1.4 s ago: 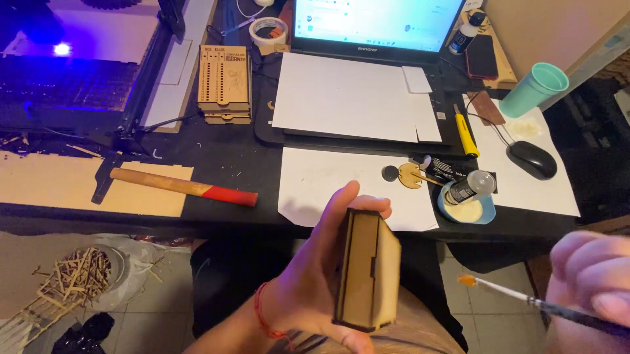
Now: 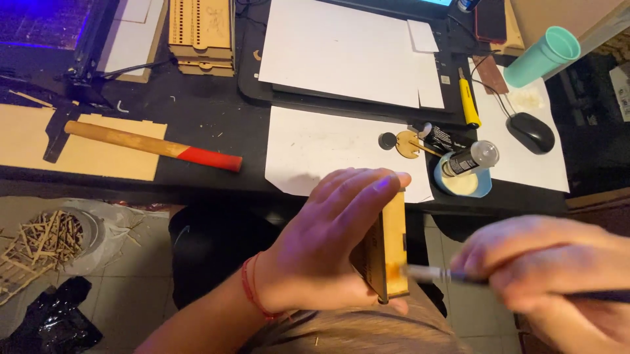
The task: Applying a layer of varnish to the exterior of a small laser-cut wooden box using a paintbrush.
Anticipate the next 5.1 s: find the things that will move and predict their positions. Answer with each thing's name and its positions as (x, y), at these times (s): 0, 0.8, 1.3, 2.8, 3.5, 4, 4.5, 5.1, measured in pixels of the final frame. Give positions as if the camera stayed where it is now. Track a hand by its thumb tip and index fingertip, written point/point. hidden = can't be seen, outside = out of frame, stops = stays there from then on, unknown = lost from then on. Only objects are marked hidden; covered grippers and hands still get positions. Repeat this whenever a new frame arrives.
small laser-cut wooden box: (386, 246) (392, 255) (399, 269) (396, 267) (401, 274) (396, 274) (382, 266) (377, 255)
black-handled paintbrush: (492, 281) (484, 254) (496, 258) (489, 331) (468, 311) (505, 282) (468, 316) (520, 319)
left hand: (407, 316)/(398, 181) (407, 328)/(408, 192) (405, 342)/(404, 202) (405, 340)/(401, 199) (408, 343)/(411, 208) (407, 352)/(415, 199) (373, 348)/(355, 149) (367, 343)/(353, 150)
right hand: (520, 281)/(496, 271) (523, 302)/(507, 275) (556, 336)/(540, 304) outside/(490, 342) (502, 337)/(499, 320) (546, 311)/(530, 275) (524, 333)/(501, 314) (605, 346)/(576, 324)

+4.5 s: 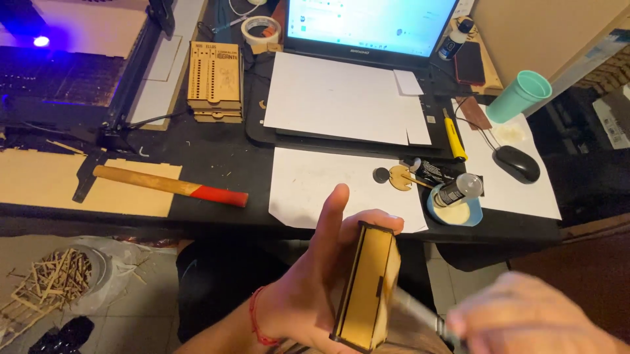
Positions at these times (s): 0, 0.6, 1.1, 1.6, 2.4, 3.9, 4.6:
small laser-cut wooden box: (366, 287) (362, 278) (375, 276) (374, 282) (344, 251) (371, 207) (364, 183)
black-handled paintbrush: (455, 339) (501, 340) (458, 266) (479, 286) (568, 269) (416, 246) (413, 226)
left hand: outside/(341, 188) outside/(338, 190) (390, 347)/(377, 212) (388, 350)/(380, 220) (344, 336)/(343, 172) (346, 268)/(328, 160) (389, 258)/(367, 196)
right hand: (504, 353)/(484, 336) outside/(549, 342) (531, 287)/(514, 301) (515, 301)/(471, 277) (561, 274)/(546, 278) (405, 268)/(396, 219) (368, 253)/(407, 215)

